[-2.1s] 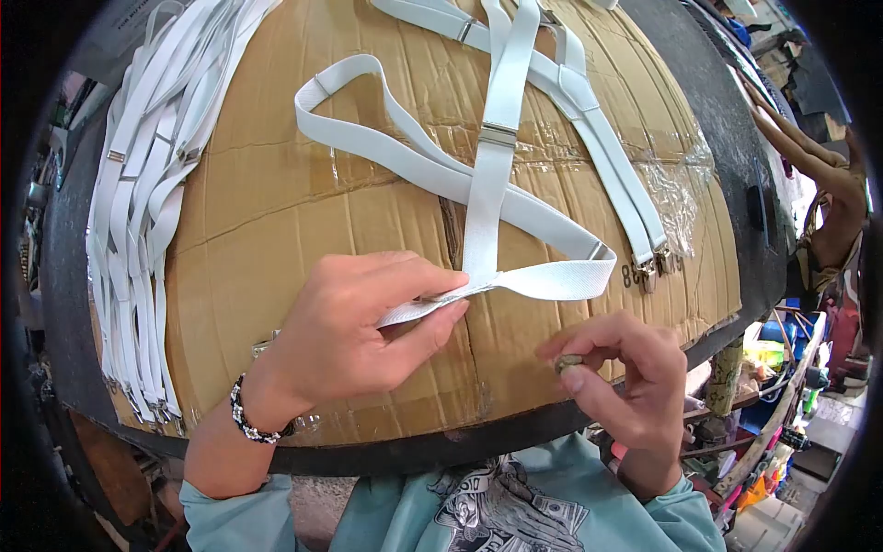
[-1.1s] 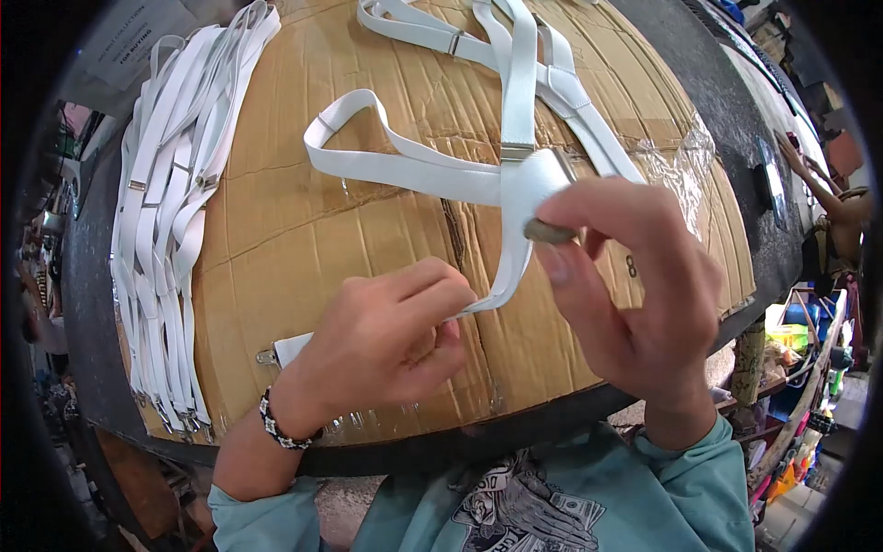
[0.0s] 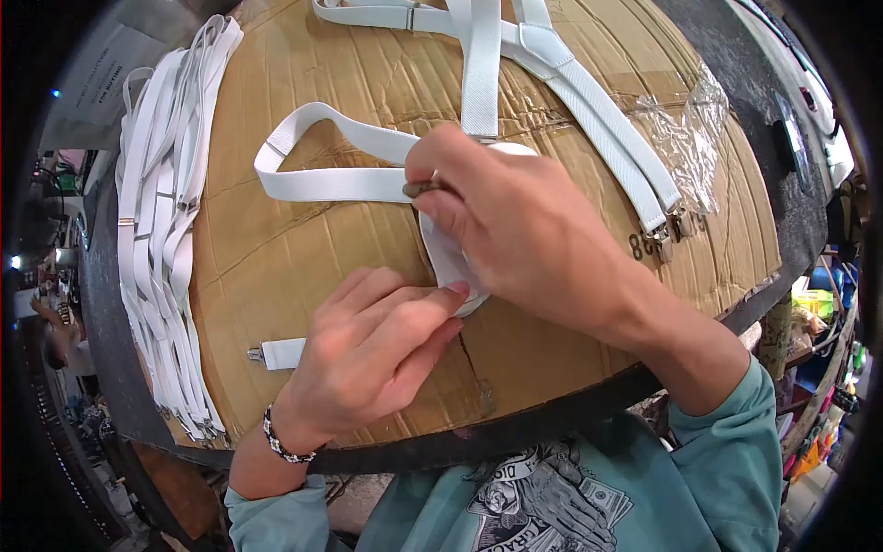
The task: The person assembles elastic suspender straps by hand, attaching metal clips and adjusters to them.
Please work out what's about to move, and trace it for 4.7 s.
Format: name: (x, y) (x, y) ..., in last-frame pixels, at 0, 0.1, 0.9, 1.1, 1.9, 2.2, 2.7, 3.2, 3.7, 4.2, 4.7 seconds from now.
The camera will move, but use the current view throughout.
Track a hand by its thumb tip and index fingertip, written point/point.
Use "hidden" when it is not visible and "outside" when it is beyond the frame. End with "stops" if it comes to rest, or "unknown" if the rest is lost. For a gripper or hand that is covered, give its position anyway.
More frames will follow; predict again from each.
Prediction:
white elastic suspenders: (444, 251) (446, 238) (473, 200) (472, 209) (476, 221) (476, 224) (468, 220) (474, 223) (472, 223) stops
small metal thread snips: (421, 188) (433, 174) (492, 261) (521, 317) (461, 340) (512, 305) (512, 291) (506, 290) (490, 315) (488, 315) (479, 310)
left hand: (444, 330)/(454, 295) (443, 328)/(446, 291) (445, 331)/(455, 289) (447, 331)/(457, 296) (439, 341)/(453, 306) (440, 342)/(447, 316) (444, 337)/(447, 317) (444, 339)/(450, 318) (444, 338)/(449, 317) (445, 339)/(444, 322) (439, 332)/(434, 310)
right hand: (428, 200)/(430, 178) (440, 185)/(441, 165) (511, 267)/(496, 244) (529, 325)/(521, 303) (485, 341)/(469, 320) (517, 313)/(512, 293) (515, 301)/(513, 282) (513, 306)/(502, 282) (501, 322)/(489, 299) (501, 320)/(485, 298) (494, 317)/(480, 299)

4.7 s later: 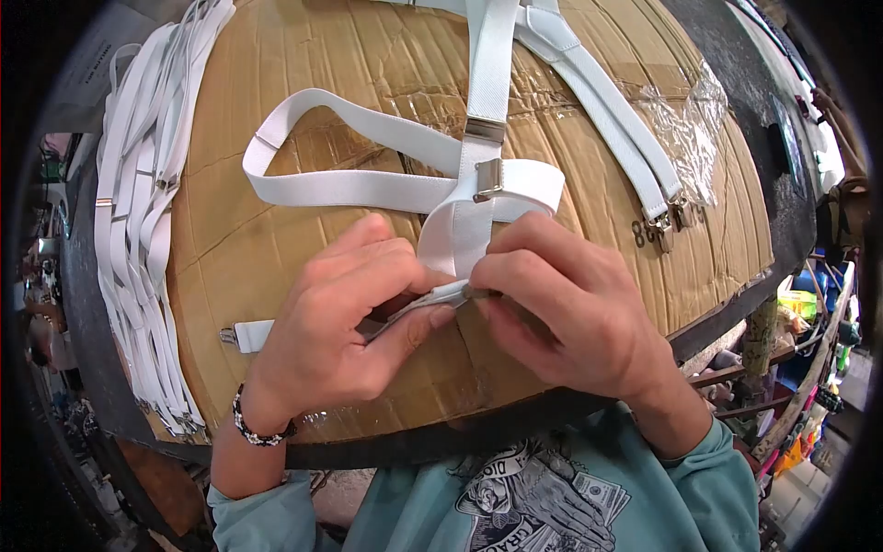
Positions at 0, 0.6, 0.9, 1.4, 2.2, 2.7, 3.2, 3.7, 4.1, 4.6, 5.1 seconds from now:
white elastic suspenders: (469, 201) (468, 205) (467, 204) (468, 204) (429, 207) (420, 184) (421, 180) (433, 221) (460, 221) (487, 238) (484, 249)
small metal thread snips: (481, 293) (484, 291) (488, 290) (490, 290) (579, 257) (581, 262) (570, 283) (522, 308) (528, 339) (550, 334) (508, 341)
left hand: (436, 317)/(432, 293) (434, 323)/(439, 292) (431, 324)/(437, 294) (432, 326)/(440, 297) (408, 288)/(419, 258) (380, 278)/(412, 213) (394, 317)/(437, 219) (410, 348)/(440, 169) (413, 284)/(435, 191) (434, 329)/(475, 225) (433, 338)/(468, 220)
right hand: (495, 301)/(485, 280) (500, 299)/(486, 278) (500, 304)/(488, 279) (503, 305)/(485, 279) (571, 267)/(581, 240) (569, 272)/(581, 246) (561, 299)/(575, 265) (528, 319)/(531, 288) (525, 351)/(525, 324) (541, 343)/(548, 317) (513, 350)/(511, 324)

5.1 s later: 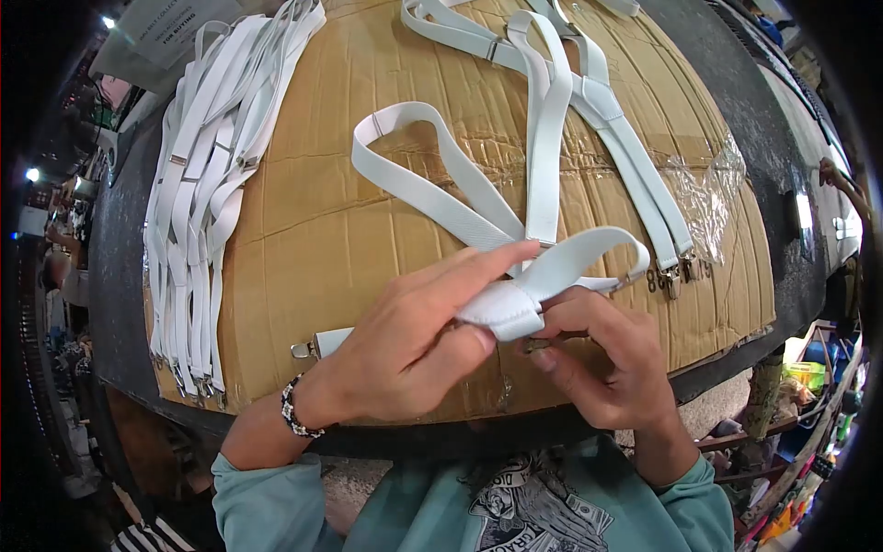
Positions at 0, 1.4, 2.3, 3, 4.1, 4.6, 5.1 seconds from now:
white elastic suspenders: (531, 269) (513, 268) (520, 275) stops
small metal thread snips: (538, 345) hidden (565, 341) hidden hidden (582, 353) (584, 357)
left hand: (484, 329)/(522, 246) (489, 348)/(504, 308) (475, 362)/(499, 326) (483, 358)/(507, 317) (472, 367)/(502, 328) (470, 366)/(493, 332) (477, 358)/(515, 310)
right hand: (540, 355)/(543, 330) (521, 362)/(496, 352) (538, 361)/(509, 357) (527, 358)/(497, 355) (557, 336)/(539, 326) (555, 374)/(531, 353) (547, 359)/(526, 345)

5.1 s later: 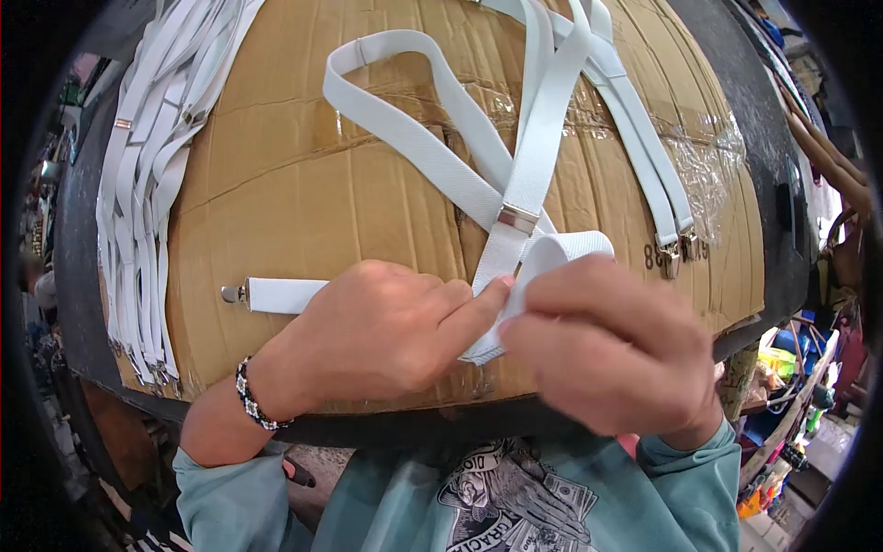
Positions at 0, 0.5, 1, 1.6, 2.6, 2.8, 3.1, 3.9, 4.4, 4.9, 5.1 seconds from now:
white elastic suspenders: (506, 244) (509, 247) (501, 242) (496, 244) (544, 200) (572, 99) (601, 34) hidden hidden hidden hidden
left hand: (452, 339)/(498, 284) (450, 344)/(503, 276) (488, 360)/(516, 276) (475, 364)/(510, 286) (445, 251)/(465, 207) (466, 266)/(455, 251) (496, 344)/(478, 347) unknown
right hand: (539, 348)/(519, 334) (561, 335)/(549, 315) (577, 364)/(585, 335) (720, 291)/(674, 300) (490, 307)/(538, 255) (586, 247)/(609, 184) (746, 118)/(726, 93) unknown

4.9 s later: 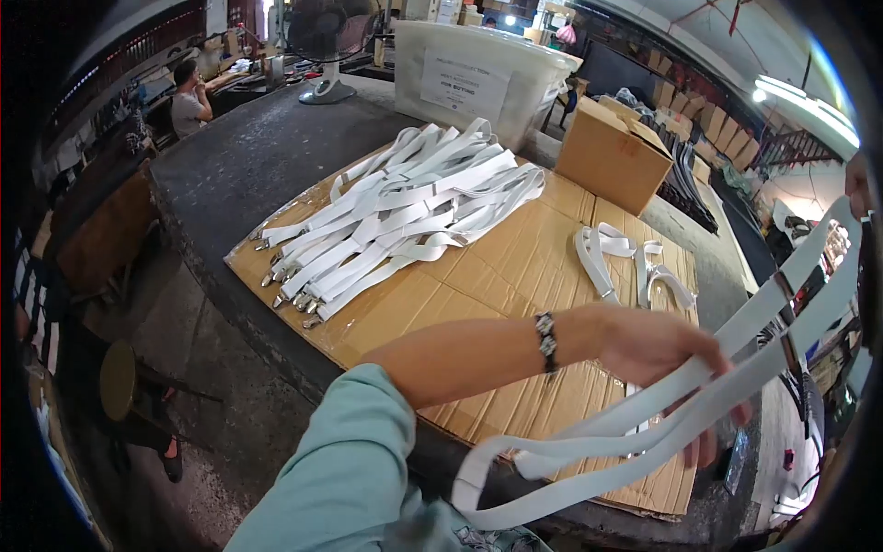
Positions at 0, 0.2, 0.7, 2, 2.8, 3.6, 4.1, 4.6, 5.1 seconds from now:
white elastic suspenders: (731, 366) (719, 359) (555, 359) (528, 338) (523, 345) (518, 350) (538, 340) (534, 359) (529, 362)
left hand: (725, 346)/(730, 399) (644, 361)/(649, 407) (432, 276)/(437, 272) (544, 410)/(554, 394) (553, 421)/(541, 401) (546, 424)/(531, 410) (556, 419)/(570, 401) (552, 439)/(547, 414) (546, 441)/(538, 417)
right hand: (850, 189)/(843, 189) (828, 217)/(823, 207) (628, 389)/(625, 368) (616, 391)/(626, 375) (587, 429)/(585, 431) (592, 432)/(575, 435) (565, 427)/(567, 412) (572, 425)/(572, 418) (571, 425)/(569, 421)

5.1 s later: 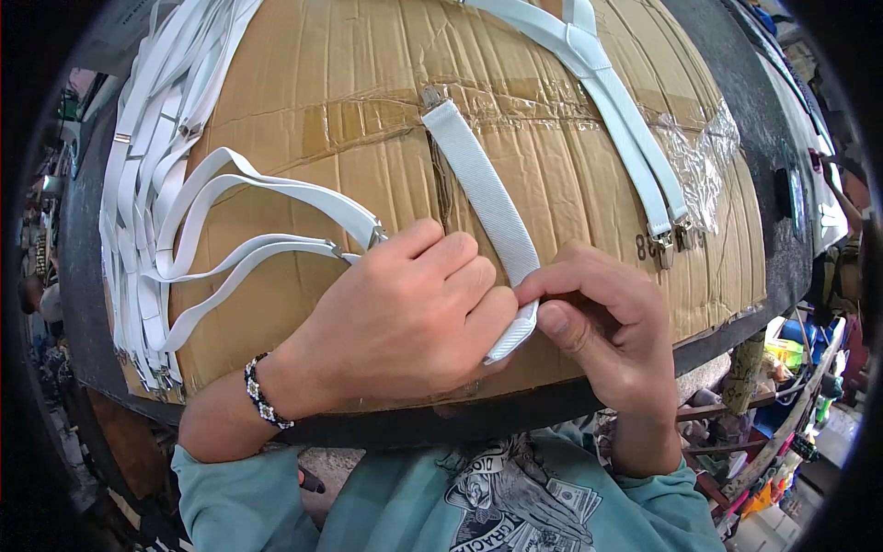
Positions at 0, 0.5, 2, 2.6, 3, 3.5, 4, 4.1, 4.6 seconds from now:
small metal thread snips: hidden (563, 297) (554, 332) (571, 336) (570, 346) (578, 349) (581, 347) (582, 346) (579, 338)
left hand: (508, 337)/(461, 314) (489, 334)/(451, 325) (490, 336)/(457, 324) (477, 305)/(444, 304) (452, 315)/(437, 315) (443, 322)/(445, 313) (445, 325)/(444, 320) (453, 326)/(446, 319) (462, 313)/(448, 312)
right hand: (534, 310)/(527, 298) (549, 317)/(551, 278) (545, 340)/(553, 312) (521, 350)/(514, 328) (508, 346)/(507, 323) (519, 338)/(515, 342) (523, 336)/(532, 350) (522, 336)/(531, 347) (521, 331)/(511, 323)

